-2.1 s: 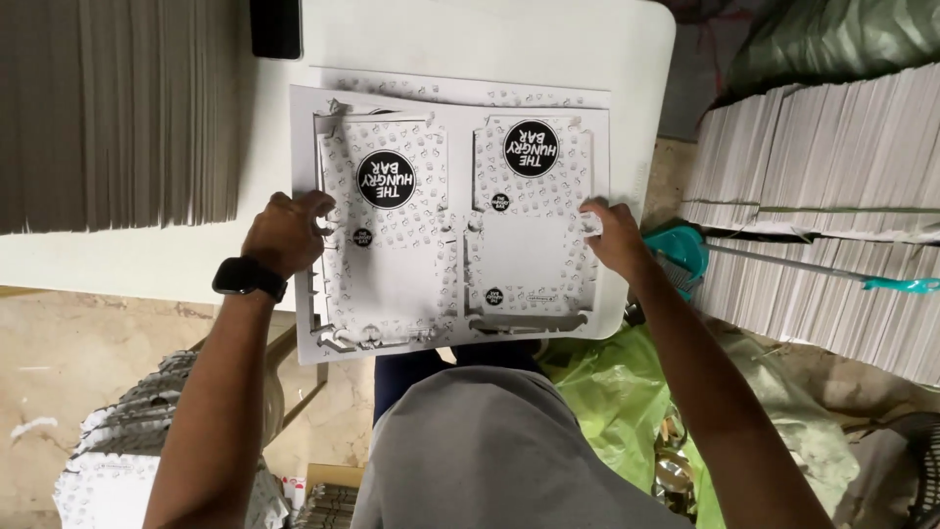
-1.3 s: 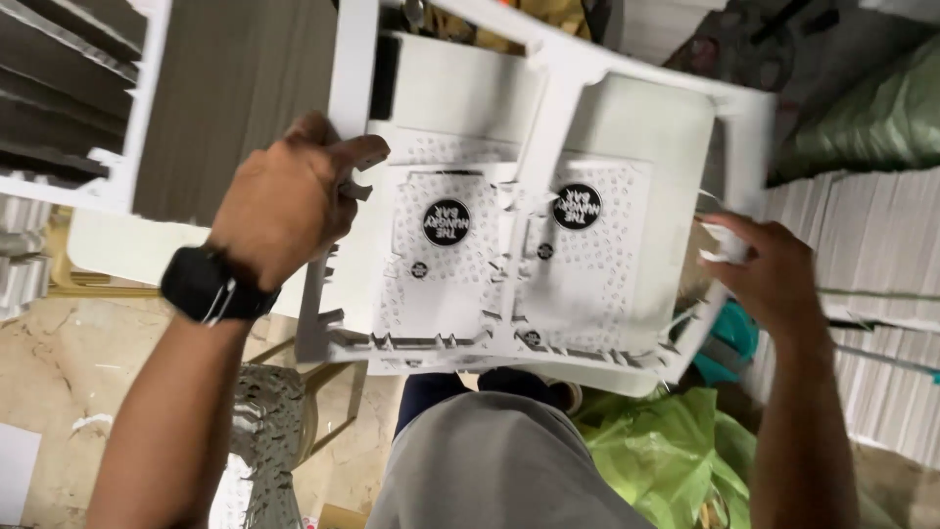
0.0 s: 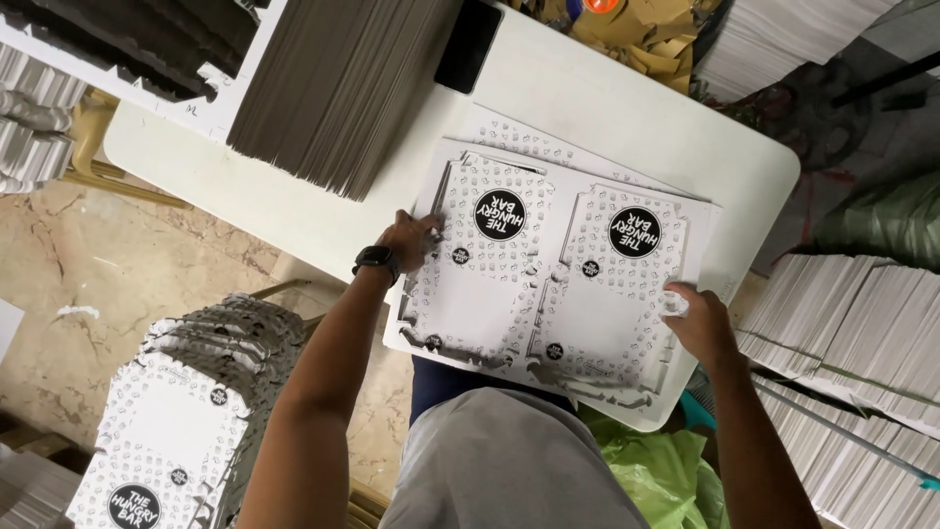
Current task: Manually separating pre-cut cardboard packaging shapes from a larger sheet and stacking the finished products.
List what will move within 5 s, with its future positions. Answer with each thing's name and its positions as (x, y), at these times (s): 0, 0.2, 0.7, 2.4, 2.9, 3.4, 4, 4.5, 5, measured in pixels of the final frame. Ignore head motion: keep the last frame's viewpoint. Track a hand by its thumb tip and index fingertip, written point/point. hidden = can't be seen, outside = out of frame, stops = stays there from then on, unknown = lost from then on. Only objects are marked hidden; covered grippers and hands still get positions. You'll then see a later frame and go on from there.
white cardboard offcut frame: (551, 275) (549, 273) (552, 271) outside outside outside outside outside (268, 21)
bunch of printed die-cut box blanks: (479, 264) (479, 264) (479, 264) (479, 264) (479, 264) (479, 264) (479, 264) (479, 264) (531, 271)
left hand: (422, 258)/(440, 232) (421, 258)/(444, 230) (436, 244)/(457, 222) unknown
right hand: (665, 318)/(664, 288) (665, 322)/(666, 287) (691, 320)/(689, 286) outside outside outside outside (538, 117)/(567, 86) (503, 342)/(495, 354)

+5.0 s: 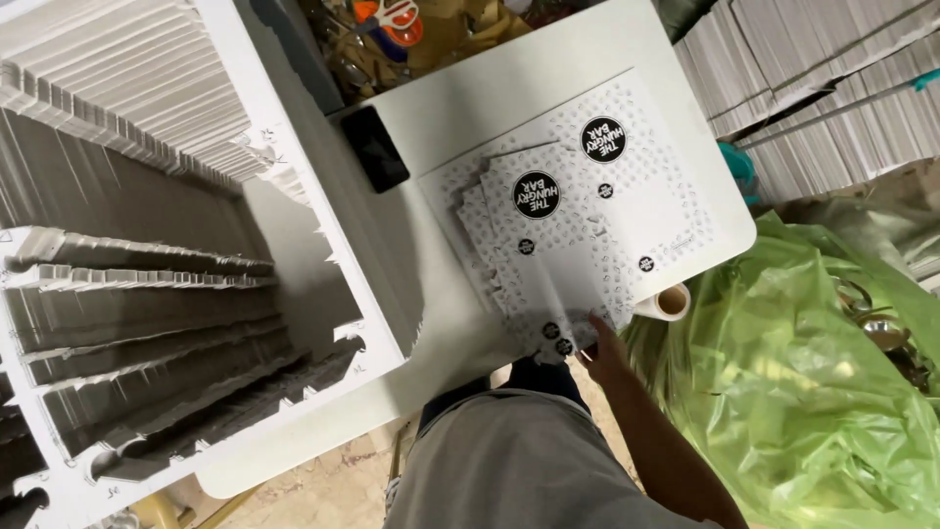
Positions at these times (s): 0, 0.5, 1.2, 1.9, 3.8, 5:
bunch of printed die-cut box blanks: (551, 250) (625, 218) (571, 431) outside stops
printed pre-cut cardboard sheets: (599, 198) (599, 198) (599, 198) (599, 198) (579, 219) (566, 232)
right hand: (592, 313)/(594, 327) (688, 231)/(699, 211) (573, 374)/(535, 351) (476, 330)/(469, 319) (670, 223)/(706, 193) (636, 297)/(658, 284)

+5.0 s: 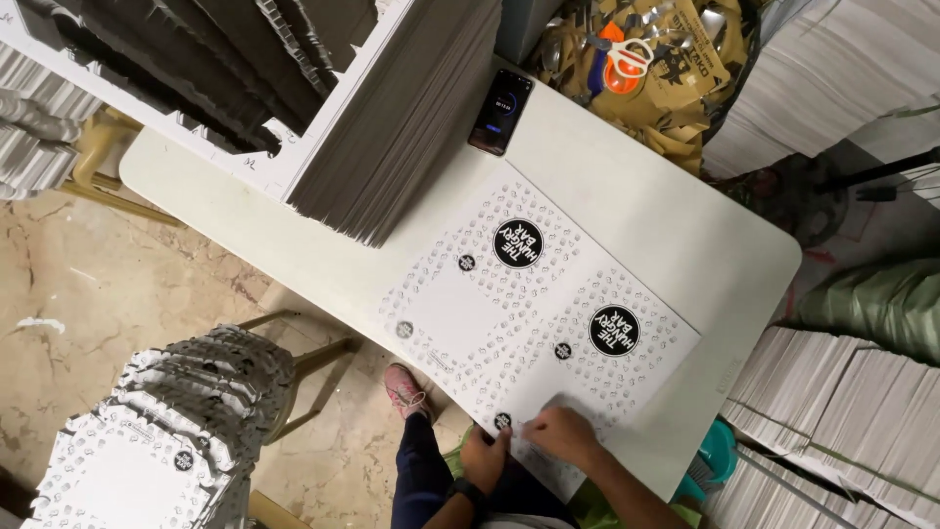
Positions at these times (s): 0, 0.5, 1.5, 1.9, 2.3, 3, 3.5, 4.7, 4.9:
printed pre-cut cardboard sheets: (536, 323) (536, 320) (528, 320) (539, 315) (558, 326) (572, 332) (552, 330) (547, 331) (542, 328)
left hand: (508, 427)/(494, 435) (504, 426)/(491, 439) (529, 446)/(527, 429) (538, 462)/(598, 419) (537, 460)/(600, 419) (535, 447)/(594, 420) (473, 366)/(436, 352) (491, 407)/(466, 393) (457, 401)/(449, 400)
right hand: (524, 430)/(548, 442) (513, 436)/(530, 444) (560, 481)/(540, 490) (566, 486)/(532, 486) (556, 480)/(522, 491) (537, 476)/(534, 468) (586, 471)/(582, 478) (496, 390)/(502, 403) (497, 396)/(506, 411)

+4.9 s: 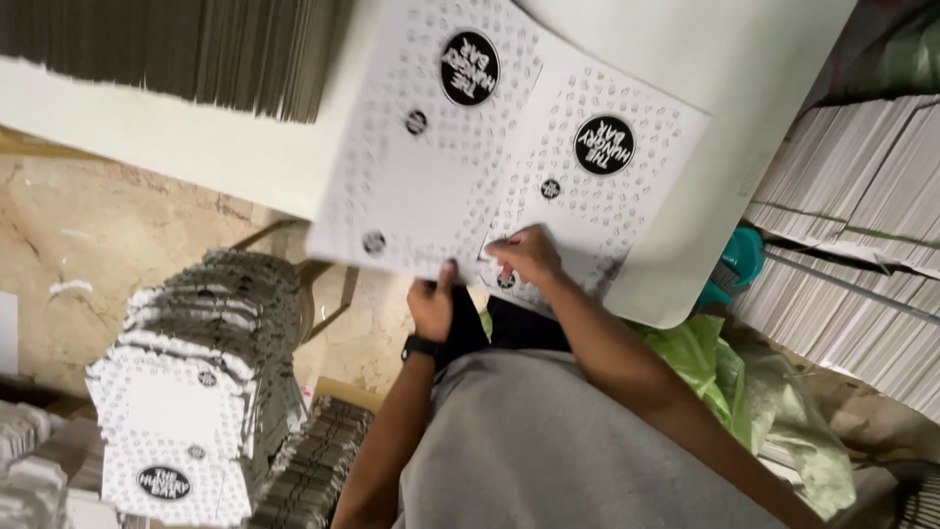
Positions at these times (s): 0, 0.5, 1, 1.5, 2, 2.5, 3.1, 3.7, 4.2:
printed pre-cut cardboard sheets: (514, 159) (504, 159) (501, 152) (502, 181) (500, 186) (505, 189) (501, 189) (498, 169) (495, 167)
left hand: (445, 264)/(440, 264) (493, 284)/(483, 292) (467, 254)/(471, 307) (452, 276)/(465, 301) (549, 118)/(541, 104) outside outside (642, 127)/(611, 64) (624, 122)/(607, 64)
right hand: (486, 250)/(500, 263) (480, 270)/(503, 282) (499, 272)/(503, 266) (633, 167)/(665, 181) (655, 157)/(671, 167) (663, 160)/(671, 173) (660, 162)/(670, 174) (654, 152)/(671, 174) (624, 172)/(641, 185)

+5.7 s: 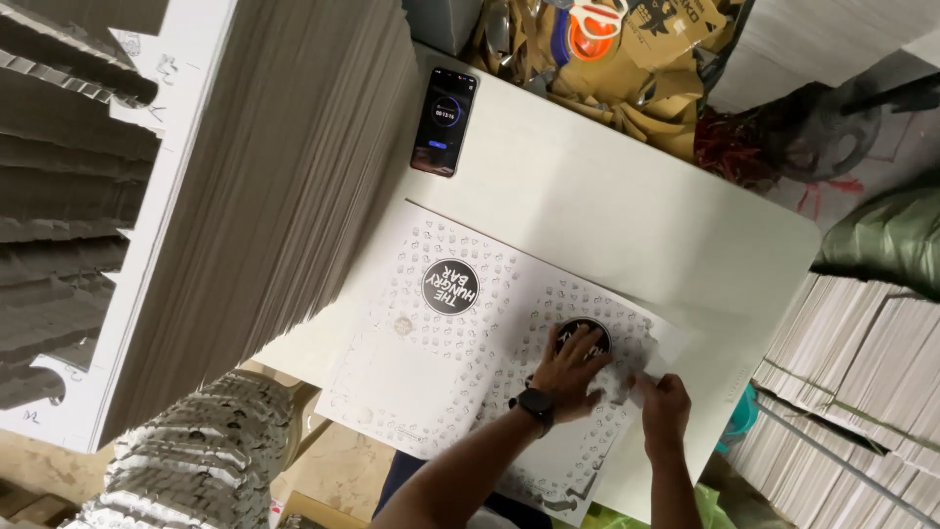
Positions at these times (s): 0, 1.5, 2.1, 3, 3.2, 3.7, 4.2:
printed pre-cut cardboard sheets: (499, 360) (515, 364) (511, 367) (498, 389) (503, 381) (501, 381) (478, 379)
left hand: (603, 394)/(615, 356) (606, 424)/(625, 365) (557, 309)/(550, 269) (521, 374)/(512, 375) (539, 355)/(520, 346) (526, 373)/(519, 358) (527, 372)/(501, 362)
right hand: (639, 375)/(648, 391) (686, 419)/(634, 454) (682, 388)/(692, 383) (529, 386)/(535, 388) (528, 364)/(530, 383) (521, 385)/(527, 403) (517, 382)/(525, 397)

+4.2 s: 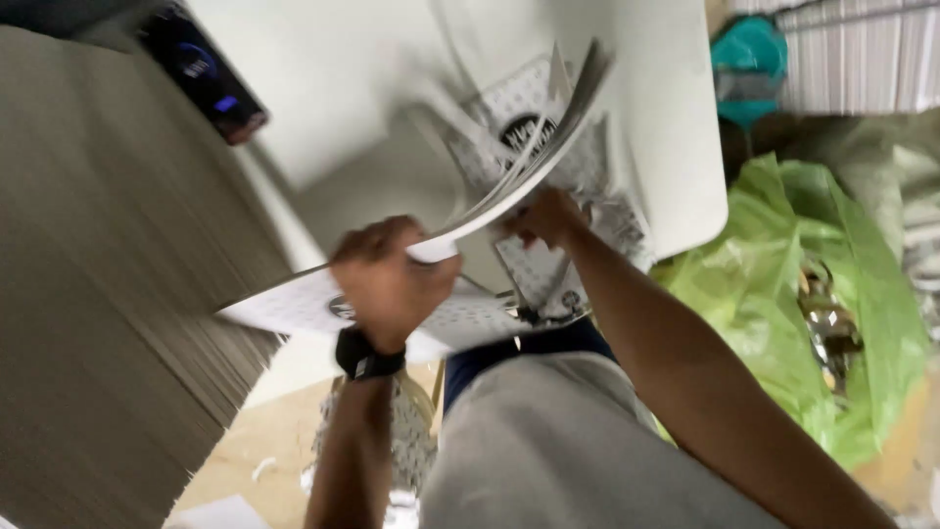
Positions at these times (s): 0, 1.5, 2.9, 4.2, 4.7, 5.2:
printed pre-cut cardboard sheets: (448, 264) (457, 260) (472, 230) (470, 222) (472, 218) (471, 225)
left hand: (454, 232)/(422, 246) (488, 365)/(490, 360) (468, 353)/(479, 358) (442, 339)/(431, 336) (419, 341)/(432, 340) (430, 355)/(434, 356)
right hand: (501, 230)/(519, 235) (475, 368)/(491, 350) (447, 396)/(469, 374) (437, 365)/(456, 355) (436, 361)/(453, 356) (433, 369)/(451, 367)

